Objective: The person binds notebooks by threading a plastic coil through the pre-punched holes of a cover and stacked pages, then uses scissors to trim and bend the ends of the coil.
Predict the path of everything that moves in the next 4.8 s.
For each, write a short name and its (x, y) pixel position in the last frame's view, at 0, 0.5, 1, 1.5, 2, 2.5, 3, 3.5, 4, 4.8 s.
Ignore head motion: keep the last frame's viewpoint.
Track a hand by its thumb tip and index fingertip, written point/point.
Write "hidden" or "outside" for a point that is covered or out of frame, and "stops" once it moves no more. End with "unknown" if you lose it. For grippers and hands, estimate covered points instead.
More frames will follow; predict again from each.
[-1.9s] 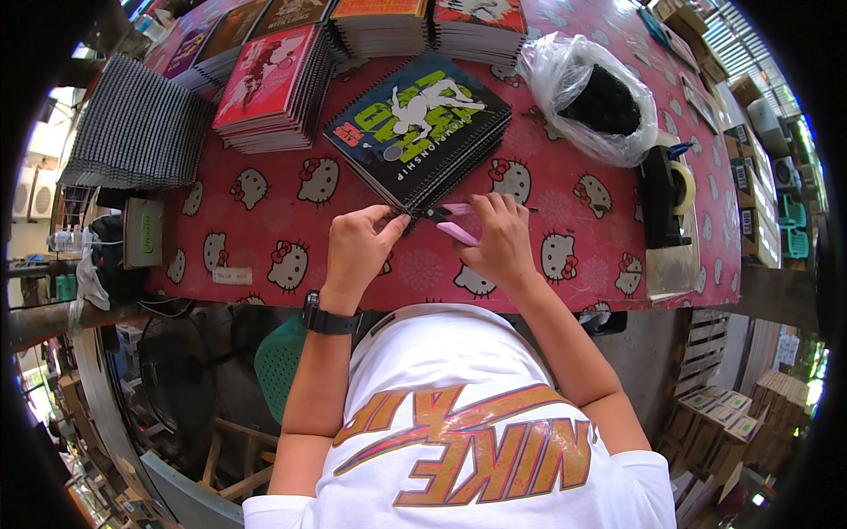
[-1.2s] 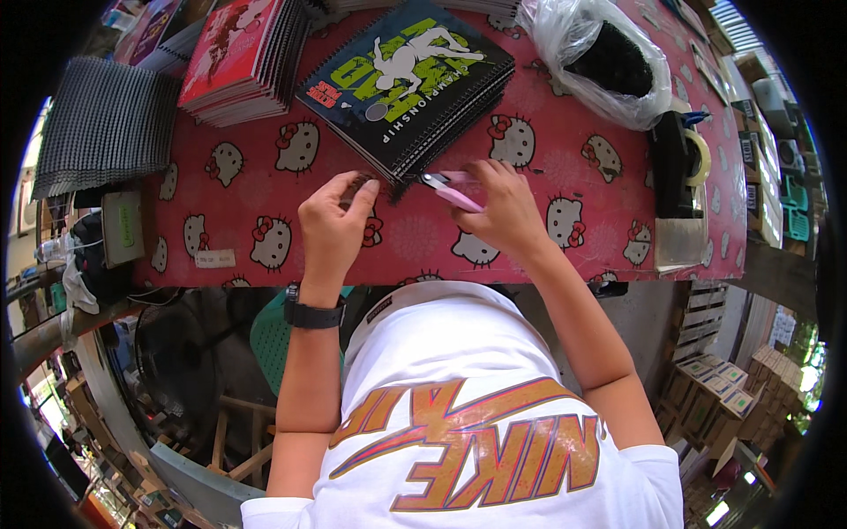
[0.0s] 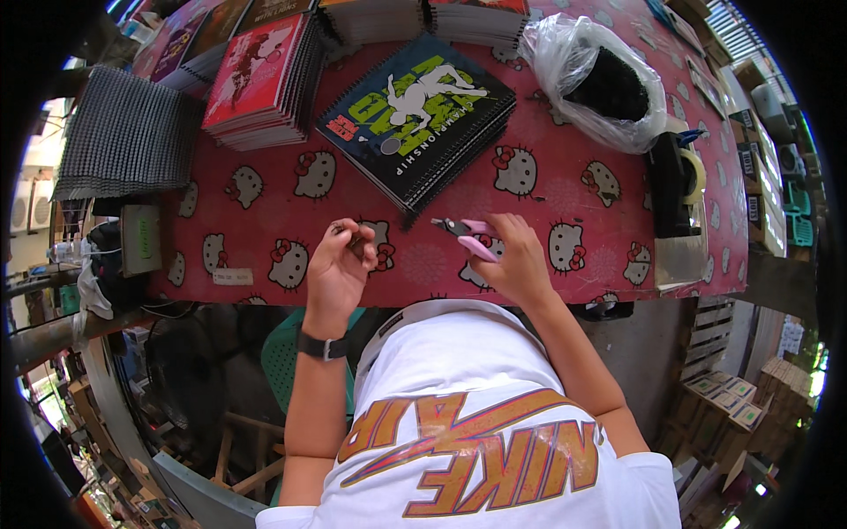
pink-handled cutting pliers: (468, 234) (450, 219) (456, 218) (455, 220) stops
black plastic coil offcuts: (353, 241) (385, 218) (377, 219) (390, 223) (379, 222) (392, 222) (395, 222) (396, 223) (371, 225) (388, 221)
left hand: (346, 235)/(358, 229) (413, 214)/(401, 214) (401, 212)/(394, 213) (415, 220)/(403, 215) (402, 219)/(397, 214) (412, 219)/(402, 215) (414, 226)/(401, 216) (413, 221)/(401, 211) (396, 225)/(392, 220) (409, 224)/(396, 214)
right hand: (475, 253)/(485, 224) (464, 239)/(473, 214) (470, 234)/(479, 202) (469, 235)/(479, 204) (464, 244)/(475, 220) (454, 241)/(469, 234) (463, 235)/(474, 207) (464, 241)/(474, 214) (463, 239)/(474, 208) (460, 235)/(474, 212)

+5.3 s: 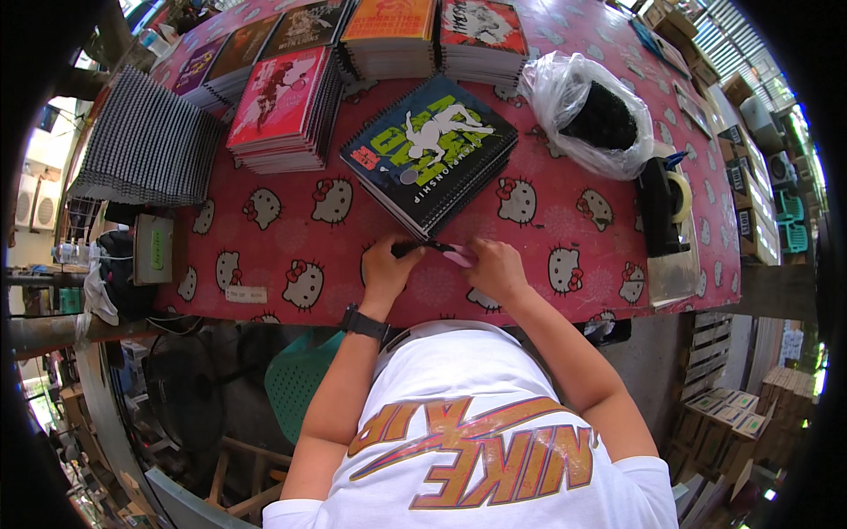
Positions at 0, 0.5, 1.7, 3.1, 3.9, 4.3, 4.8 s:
pink-handled cutting pliers: (453, 251) (455, 248) (453, 254) (624, 271) (465, 225) (454, 248) (460, 253)
left hand: (422, 251)/(410, 244) (422, 253)/(411, 242) (421, 256)/(414, 247) (562, 90)/(556, 72) (366, 150)/(345, 138) (439, 203)/(417, 185) (434, 210)/(417, 185)
right hand: (465, 265)/(471, 253) (463, 257)/(472, 241) (460, 256)/(471, 255) (618, 283)/(612, 265) (467, 247)/(462, 210) (454, 262)/(448, 221) (452, 266)/(443, 237)

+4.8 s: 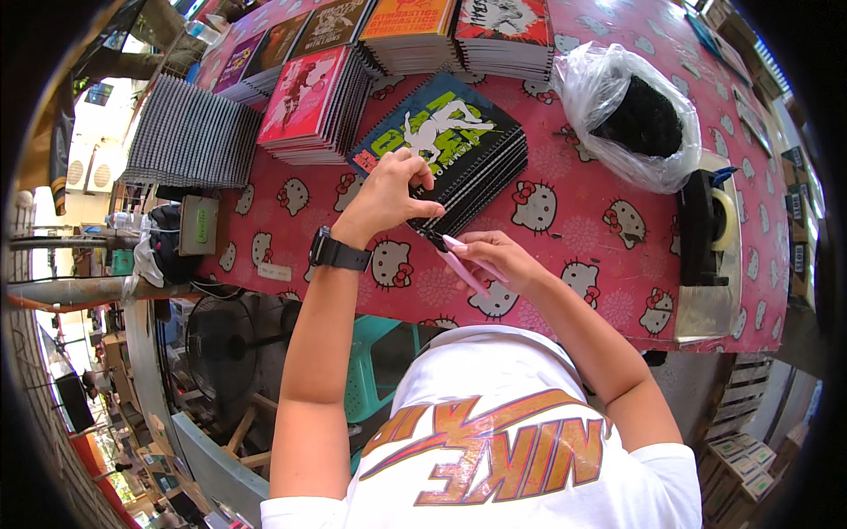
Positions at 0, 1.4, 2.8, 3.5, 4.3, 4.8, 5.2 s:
pink-handled cutting pliers: (459, 259) (467, 260) (475, 260) (480, 260) (471, 259) (472, 259) (482, 266)
left hand: (438, 213)/(422, 187) (434, 228)/(440, 156) (439, 230)/(439, 154) unknown
right hand: (447, 271)/(445, 241) (462, 274)/(461, 238) (468, 273)/(466, 243) (471, 272)/(473, 247) (466, 270)/(467, 248) (465, 269)/(474, 252) (462, 264)/(472, 268)

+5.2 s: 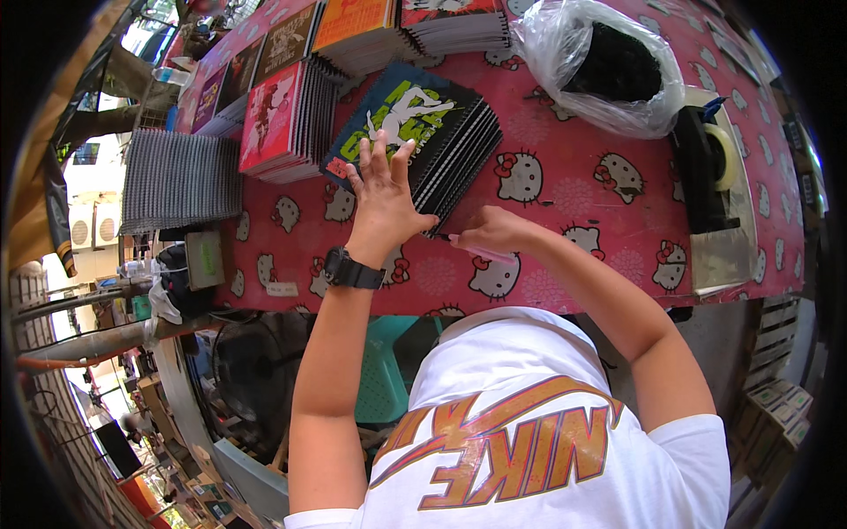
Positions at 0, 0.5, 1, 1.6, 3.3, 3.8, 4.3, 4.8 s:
pink-handled cutting pliers: (472, 247) (457, 245) (481, 235) hidden (555, 205) stops
stack of blue badminton spiral notebooks: (408, 134) (408, 134) (408, 134) (423, 141) (412, 178) (425, 172) stops
right hand: (456, 249)/(470, 251) (459, 257)/(464, 239) (477, 247)/(489, 229) unknown

